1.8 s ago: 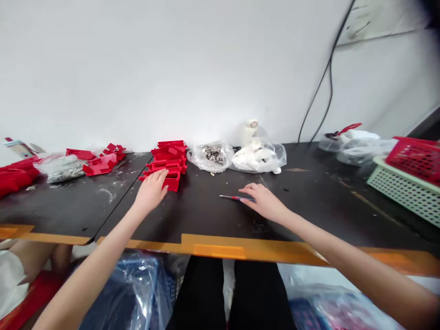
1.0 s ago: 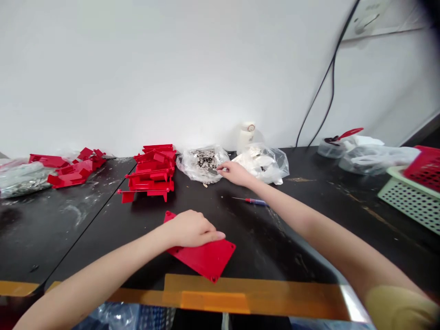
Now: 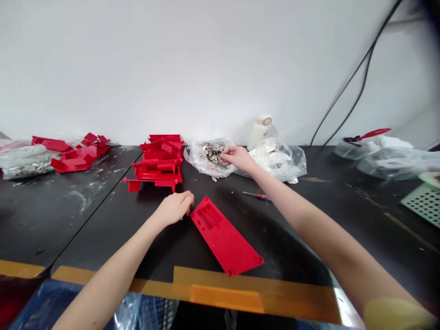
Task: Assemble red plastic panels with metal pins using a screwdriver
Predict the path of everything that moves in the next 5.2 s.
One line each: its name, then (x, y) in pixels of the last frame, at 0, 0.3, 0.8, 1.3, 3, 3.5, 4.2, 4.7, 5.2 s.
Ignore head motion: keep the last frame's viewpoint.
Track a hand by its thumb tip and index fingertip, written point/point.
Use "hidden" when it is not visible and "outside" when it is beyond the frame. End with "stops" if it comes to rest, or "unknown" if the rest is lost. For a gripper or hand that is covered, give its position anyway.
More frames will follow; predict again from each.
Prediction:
small metal pin: (221, 157) (222, 181) (207, 203) (209, 204) (213, 207) (213, 208) (209, 210) stops
left hand: (191, 196)/(191, 207) (192, 203)/(188, 209) (207, 206)/(204, 209) (207, 202)/(211, 206) (211, 205)/(210, 206) (209, 204)/(209, 206) (203, 202)/(206, 202) (200, 202)/(203, 205) (200, 205)/(201, 210)
right hand: (219, 156)/(220, 158) (222, 180)/(220, 177) (209, 203)/(208, 204) (214, 203)/(211, 205) (266, 167)/(270, 167) (269, 171)/(272, 170) (258, 153)/(260, 152) (205, 204)/(204, 204) (205, 203)/(200, 205)

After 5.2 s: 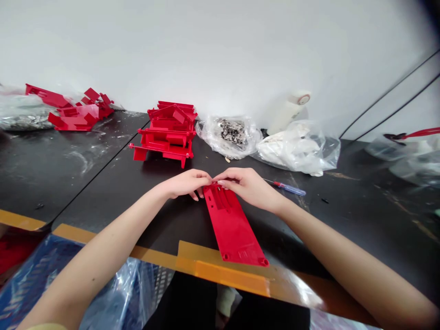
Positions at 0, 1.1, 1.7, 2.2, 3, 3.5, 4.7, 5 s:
red plastic panel: (232, 225) (232, 226) (232, 223) (234, 225) (235, 223) (238, 223) (250, 237) (249, 236)
purple-handled screwdriver: (283, 186) (283, 186) (283, 186) (283, 186) (283, 186) (284, 186) (255, 182) (247, 186)
small metal pin: (219, 188) hidden (219, 188) hidden hidden (220, 192) (222, 207) (223, 207)
left hand: (213, 183)/(213, 188) (214, 186)/(214, 189) (217, 187)/(215, 189) (213, 185)/(214, 188) (213, 185)/(213, 187) (216, 193)/(213, 190) (221, 208)/(218, 212) (222, 206)/(218, 212)
right hand: (220, 182)/(212, 183) (216, 187)/(211, 190) (252, 160)/(250, 162) (216, 185)/(215, 186) (220, 184)/(218, 188) (292, 188)/(288, 184) (267, 143)/(261, 173) (247, 165)/(248, 188)

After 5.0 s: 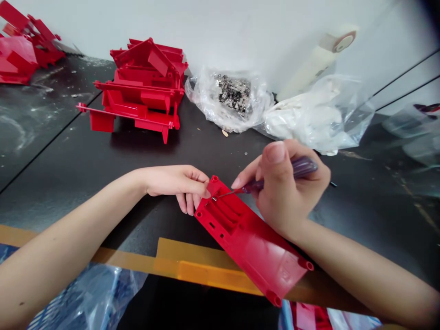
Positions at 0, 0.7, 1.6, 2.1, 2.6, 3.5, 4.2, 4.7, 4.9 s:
purple-handled screwdriver: (261, 183) (255, 192) (251, 188) (248, 192) (254, 195) (262, 184) (255, 182) (266, 188) (268, 185)
left hand: (213, 199)/(208, 205) (212, 202)/(204, 203) (211, 200)/(205, 204) (212, 201)/(204, 206) (214, 203)/(206, 204) (215, 201)/(206, 204) (216, 201)/(208, 204) (222, 205)/(208, 203) (221, 205)/(207, 203)
right hand: (268, 144)/(259, 182) (218, 180)/(245, 196) (235, 165)/(249, 187) (227, 170)/(247, 190) (223, 171)/(243, 196) (236, 157)/(246, 193) (234, 158)/(246, 191) (235, 161)/(244, 188) (236, 155)/(246, 184)

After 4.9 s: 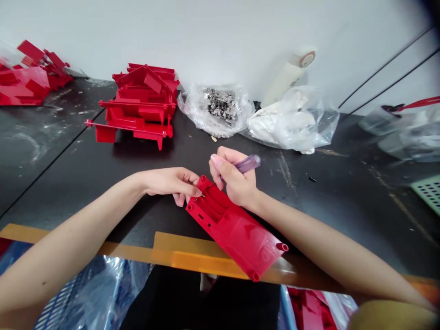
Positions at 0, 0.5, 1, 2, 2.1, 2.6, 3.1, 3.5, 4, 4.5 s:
purple-handled screwdriver: (230, 174) (229, 176) (229, 173) (227, 173) (229, 169) (228, 172) (219, 178) (221, 175) (232, 167) (230, 172)
right hand: (209, 155)/(223, 178) (207, 159)/(223, 181) (209, 155)/(223, 179) (208, 152)/(221, 177) (210, 149)/(223, 177) (197, 157)/(219, 185) (193, 167)/(213, 188) (198, 160)/(217, 184) (216, 142)/(230, 176) (211, 149)/(222, 183)

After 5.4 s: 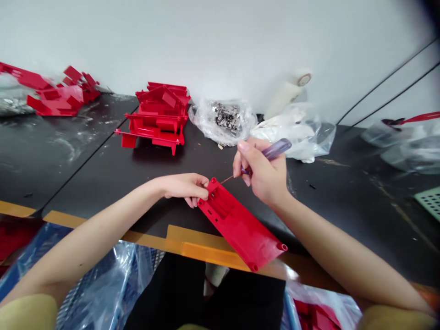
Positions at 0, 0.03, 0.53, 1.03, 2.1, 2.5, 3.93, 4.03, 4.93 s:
red plastic panel: (238, 225) (238, 225) (232, 214) (227, 205) (228, 223) (228, 228) (227, 221) (226, 224) (224, 208)
purple-handled screwdriver: (254, 164) (259, 163) (262, 193) (272, 206) (270, 235) (268, 237) (272, 242) (267, 240) (277, 226)
left hand: (208, 200)/(209, 197) (208, 199)/(210, 196) (204, 182)/(210, 172) (212, 191)/(210, 183) unknown
right hand: (235, 141)/(246, 171) (240, 140)/(252, 169) (234, 183)/(241, 192) (242, 207)/(238, 195) (267, 239)/(259, 232) (264, 242)/(255, 237) (260, 249)/(263, 258) (256, 243)/(259, 254) (270, 232)/(268, 232)

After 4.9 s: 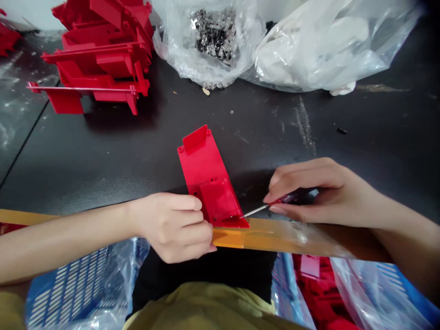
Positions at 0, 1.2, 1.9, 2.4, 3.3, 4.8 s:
red plastic panel: (210, 180) (218, 185) (222, 189) (220, 187) (220, 185) (220, 180)
purple-handled screwdriver: (282, 200) (267, 212) (269, 212) (270, 218) (266, 216) (265, 210)
left hand: (208, 241)/(194, 243) (232, 214)/(217, 191) (233, 223)/(210, 201) (229, 216)/(223, 193) (225, 216)/(211, 196) (226, 209)/(212, 192)
right hand: (271, 208)/(268, 209) (257, 215)/(260, 219) (262, 217)/(266, 218) (262, 223)/(265, 224) (258, 220)/(265, 220) (254, 212)/(258, 212)

